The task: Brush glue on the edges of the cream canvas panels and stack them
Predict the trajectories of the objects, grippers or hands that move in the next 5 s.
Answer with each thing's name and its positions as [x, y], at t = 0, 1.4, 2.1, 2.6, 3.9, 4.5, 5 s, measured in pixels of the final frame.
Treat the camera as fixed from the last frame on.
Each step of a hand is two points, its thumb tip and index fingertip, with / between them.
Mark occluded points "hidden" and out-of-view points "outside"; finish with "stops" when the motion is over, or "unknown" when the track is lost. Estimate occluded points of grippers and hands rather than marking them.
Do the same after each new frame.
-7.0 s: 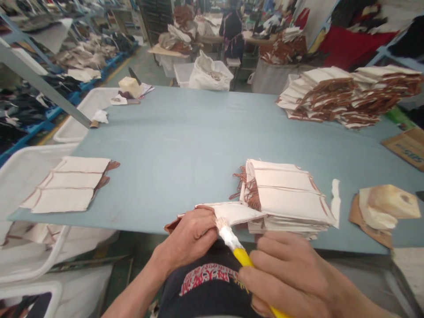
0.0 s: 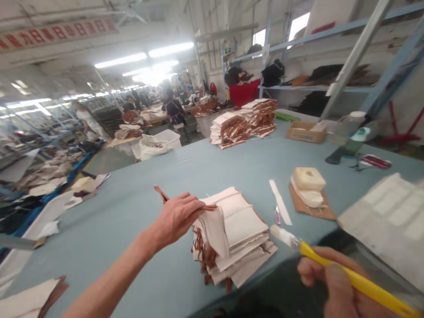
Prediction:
yellow-handled glue brush: [328, 265] [171, 252] [152, 300] outside [226, 280] [221, 262] [178, 275]
cream canvas panel with brown lining: [209, 223] [157, 286] [157, 275] [135, 304] [183, 284] [183, 290] outside
left hand: [203, 209]/[209, 210] [158, 275]/[158, 290] [150, 291]/[148, 314] [149, 301]/outside [178, 317]/outside [169, 287]/[180, 300] [151, 301]/[179, 276]
right hand: [323, 259]/[308, 252] [168, 251]/[162, 242] outside/[140, 316] outside [216, 268]/[218, 283] [217, 249]/[216, 258] [176, 253]/[179, 261]

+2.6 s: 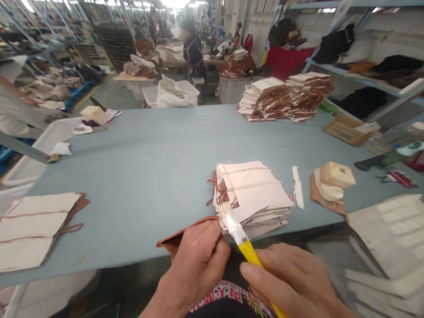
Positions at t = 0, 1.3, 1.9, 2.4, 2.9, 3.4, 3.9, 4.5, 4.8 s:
yellow-handled glue brush: [252, 256] [341, 235] [351, 219] [290, 218] [276, 208] [284, 205] [335, 221] [324, 213] [322, 215]
cream canvas panel with brown lining: [205, 231] [251, 226] [253, 231] [268, 257] [263, 251] [265, 246] [266, 232] [256, 226] [257, 233]
left hand: [219, 232]/[218, 255] [249, 251]/[266, 266] [240, 226]/[249, 239] [268, 234]/[264, 220] [258, 232]/[251, 232] [255, 228]/[251, 217] [259, 222]/[254, 214] [252, 220]/[253, 214] [243, 226]/[245, 221]
right hand: [254, 279]/[242, 275] [335, 223]/[315, 235] [352, 205]/[331, 214] [307, 197]/[275, 206] [301, 201]/[266, 198] [289, 196]/[264, 196] [332, 211]/[310, 211] [292, 213]/[281, 216] [305, 214]/[288, 215]

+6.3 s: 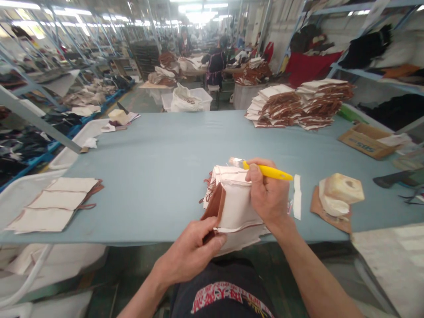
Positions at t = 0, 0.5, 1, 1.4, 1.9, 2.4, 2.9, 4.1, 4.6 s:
yellow-handled glue brush: [260, 170] [252, 230] [241, 232] [220, 234] [227, 230] [248, 235] [249, 242] [254, 189] [244, 188]
cream canvas panel with brown lining: [235, 210] [215, 224] [212, 220] [213, 219] [215, 219] [219, 219] [223, 209] [227, 235] [233, 228]
left hand: [226, 236]/[224, 249] [209, 219]/[207, 236] [208, 209]/[218, 223] [211, 210]/[223, 216] [211, 211]/[223, 212] [211, 208]/[224, 202] [213, 220]/[225, 221] [227, 200]/[229, 214] [234, 212]/[244, 206]
right hand: [251, 165]/[244, 165] [244, 232]/[235, 230] [232, 234]/[228, 230] [219, 235]/[207, 235] [223, 232]/[216, 231] [246, 252]/[237, 251] [250, 263]/[241, 261] [260, 175]/[252, 188] [247, 169]/[247, 185]

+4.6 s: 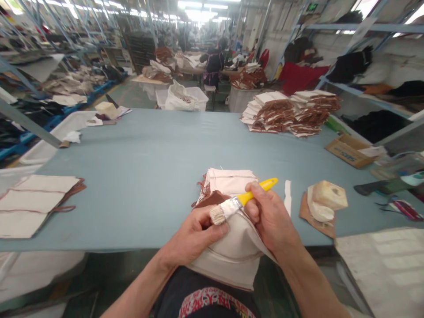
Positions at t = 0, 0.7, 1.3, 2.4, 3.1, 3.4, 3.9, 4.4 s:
yellow-handled glue brush: [244, 200] [287, 212] [260, 201] [256, 267] [250, 289] [273, 286] [293, 284] [301, 307]
cream canvas panel with brown lining: [232, 246] [231, 242] [231, 246] [218, 244] [219, 247] [230, 252] [238, 258] [239, 256]
left hand: [234, 228]/[243, 219] [230, 214]/[230, 221] [232, 219]/[233, 209] [216, 243]/[208, 267] [213, 259]/[212, 282] [223, 255]/[223, 280] [225, 260]/[224, 289] [226, 256]/[229, 282]
right hand: [250, 182]/[246, 195] [292, 207]/[278, 210] [251, 201]/[247, 196] [249, 278]/[242, 274] [253, 304]/[243, 306] [268, 292]/[258, 295] [316, 277]/[294, 281] [307, 298]/[283, 300]

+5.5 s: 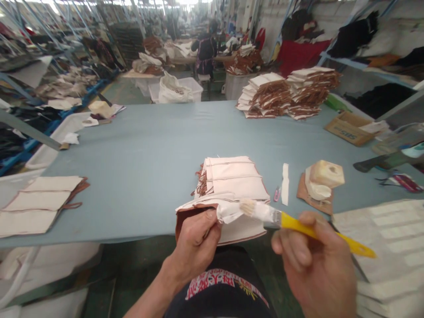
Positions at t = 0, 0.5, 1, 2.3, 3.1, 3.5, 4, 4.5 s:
yellow-handled glue brush: [301, 227] [272, 216] [287, 207] [260, 190] [258, 209] [260, 198] [295, 213] [237, 240]
cream canvas panel with brown lining: [225, 221] [221, 219] [228, 221] [229, 251] [236, 243] [239, 241] [232, 239] [223, 250]
left hand: [219, 221]/[229, 230] [217, 227]/[230, 231] [221, 221]/[237, 221] [209, 226]/[218, 213] [217, 216]/[223, 204] [215, 214]/[224, 202] [205, 214]/[207, 216] [203, 218]/[207, 217]
right hand: [302, 218]/[287, 226] [271, 197]/[262, 214] [284, 199]/[272, 198] [257, 175]/[249, 195] [243, 202]/[238, 213] [245, 193]/[239, 200] [280, 206]/[270, 198] [232, 230]/[221, 237]

